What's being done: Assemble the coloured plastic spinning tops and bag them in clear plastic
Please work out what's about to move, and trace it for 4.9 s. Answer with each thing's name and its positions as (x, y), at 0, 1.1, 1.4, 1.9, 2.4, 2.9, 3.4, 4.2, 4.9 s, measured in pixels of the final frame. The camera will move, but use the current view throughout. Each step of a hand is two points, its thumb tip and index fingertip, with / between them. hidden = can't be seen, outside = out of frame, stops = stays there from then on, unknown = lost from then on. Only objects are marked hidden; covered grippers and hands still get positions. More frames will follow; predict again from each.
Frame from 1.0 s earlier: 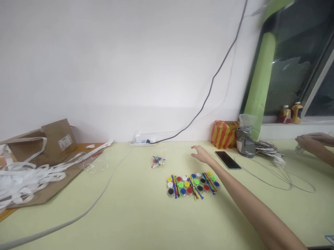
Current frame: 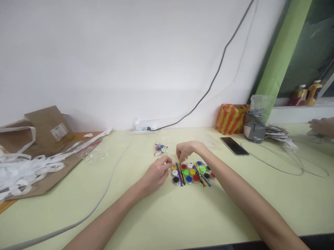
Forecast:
yellow spinning top disc: (174, 167) (173, 165) (173, 165) (172, 165) (165, 165) (162, 163) (166, 167) stops
yellow plastic stick: (181, 173) hidden hidden (178, 169) (177, 163) (181, 154) (170, 160) (168, 162) (164, 155)
left hand: (167, 169)/(178, 169) (166, 168)/(177, 168) (165, 168)/(177, 168) (163, 168)/(175, 167) (161, 164)/(168, 167) (158, 162)/(167, 157) (162, 161)/(166, 164) (171, 168)/(164, 173) (163, 156)/(155, 165)
right hand: (182, 166)/(182, 163) (182, 172)/(179, 168) (181, 169)/(178, 167) (178, 162)/(175, 161) (179, 158)/(176, 158) (183, 151)/(181, 152) (174, 156)/(173, 157) (173, 159)/(172, 160) (168, 154)/(171, 157)

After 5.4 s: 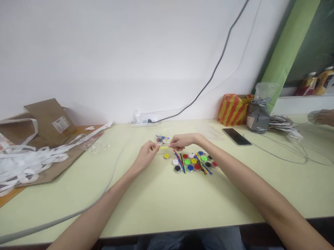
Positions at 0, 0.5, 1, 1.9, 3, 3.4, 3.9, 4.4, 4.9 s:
yellow spinning top disc: (166, 156) (166, 156) (166, 156) (158, 151) hidden hidden hidden hidden hidden
white spinning top disc: (175, 162) (175, 162) (175, 162) (175, 162) (175, 160) (161, 156) (163, 159) (167, 160) (170, 159)
white plastic stick: hidden hidden hidden hidden hidden hidden (174, 158) (173, 154) (169, 152)
left hand: (160, 145)/(156, 152) (164, 151)/(159, 156) (164, 152)/(159, 157) (155, 149)/(153, 155) (167, 159)/(171, 160) (163, 154)/(165, 157) (165, 157)/(165, 159) (167, 158)/(166, 159) (170, 158)/(167, 160)
right hand: (169, 148)/(179, 149) (172, 157)/(180, 153) (172, 156)/(179, 153) (177, 153)/(180, 151) (178, 161)/(176, 159) (180, 160)/(178, 159) (176, 157)/(174, 158) (175, 150)/(173, 151) (173, 148)/(172, 149)

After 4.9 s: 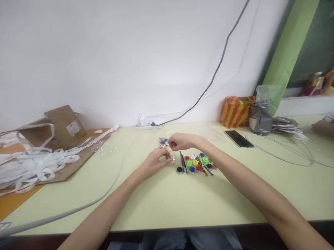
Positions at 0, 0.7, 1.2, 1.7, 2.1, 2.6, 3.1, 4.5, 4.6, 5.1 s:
white spinning top disc: (173, 160) (171, 161) (171, 161) (171, 161) (171, 161) (171, 161) (171, 161) (168, 155) (166, 152) (164, 156)
white plastic stick: (172, 153) (166, 152) (161, 149) (165, 148) (167, 150) (170, 153) (170, 157) (166, 151) (165, 149) (165, 152)
left hand: (172, 160)/(170, 161) (173, 158)/(167, 163) (170, 159)/(165, 164) (165, 152)/(161, 159) (167, 150)/(158, 158) (169, 153)/(169, 158) (168, 157)/(169, 164) (164, 153)/(162, 159) (163, 151)/(160, 157) (162, 156)/(159, 161)
right hand: (176, 150)/(175, 151) (171, 151)/(171, 152) (171, 149)/(169, 150) (169, 148)/(169, 148) (172, 151)/(174, 153) (174, 155)/(179, 155) (175, 160)/(178, 160) (172, 154)/(174, 156) (170, 152)/(171, 154) (171, 154)/(173, 155)

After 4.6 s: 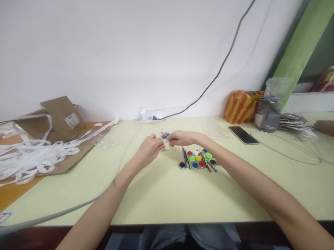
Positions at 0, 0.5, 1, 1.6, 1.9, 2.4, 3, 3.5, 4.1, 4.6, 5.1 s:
black spinning top disc: (182, 165) (182, 165) (182, 165) (172, 159) (172, 159) (172, 158) stops
black plastic stick: (188, 160) (188, 160) (188, 160) (188, 160) (188, 162) (183, 158) (180, 146) (171, 146) (173, 148) (172, 153) (173, 153)
left hand: (165, 146)/(162, 152) (164, 151)/(160, 155) (163, 151)/(161, 153) (163, 150)/(163, 152) (166, 151)/(168, 153) (172, 161)/(175, 161) (171, 159)/(169, 161) (172, 155)/(169, 155) (169, 150)/(163, 157) (170, 156)/(165, 162) (170, 157)/(164, 163)
right hand: (172, 146)/(173, 148) (173, 149)/(175, 150) (185, 168)/(183, 162) (187, 155)/(185, 153) (190, 161)/(188, 156) (185, 157)/(183, 156) (184, 145)/(183, 145) (178, 147)/(175, 148) (174, 148)/(177, 148) (175, 153)/(179, 153) (180, 151)/(179, 152)

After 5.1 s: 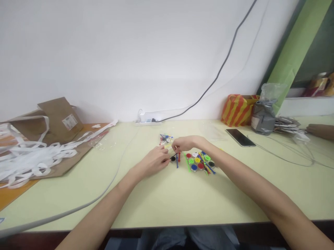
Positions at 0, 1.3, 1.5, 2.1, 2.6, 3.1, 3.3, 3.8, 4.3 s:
black spinning top disc: (173, 159) (174, 159) (174, 159) (166, 160) (163, 160) (163, 159) (163, 159) hidden hidden
black plastic stick: (173, 155) (174, 158) (174, 158) (164, 161) (166, 157) (166, 154) (166, 154) (166, 154) hidden
red spinning top disc: hidden hidden hidden hidden (189, 155) (186, 148) (182, 147) (171, 166) (172, 165)
left hand: (169, 159)/(164, 165) (172, 160)/(167, 166) (171, 160)/(165, 166) (165, 161)/(159, 166) (164, 160)/(160, 163) (165, 154)/(159, 160) (166, 151)/(162, 157) (167, 155)/(166, 160) (172, 164)/(170, 165)
right hand: (179, 153)/(179, 154) (180, 156)/(181, 157) (180, 156)/(181, 156) (174, 156)/(173, 159) (191, 157)/(188, 152) (189, 148)/(188, 147) (185, 150)/(185, 147) (181, 154)/(183, 153) (183, 152)/(184, 152)

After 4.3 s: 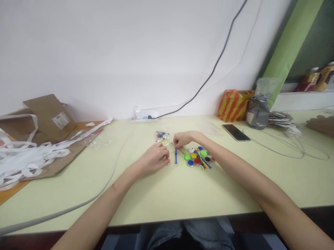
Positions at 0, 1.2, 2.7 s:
red plastic stick: (180, 150) (174, 179) (168, 148)
left hand: (168, 160)/(166, 162) (161, 147)/(163, 153) (166, 149)/(161, 155)
right hand: (179, 148)/(181, 149) (169, 153)/(168, 152) (173, 145)/(176, 146)

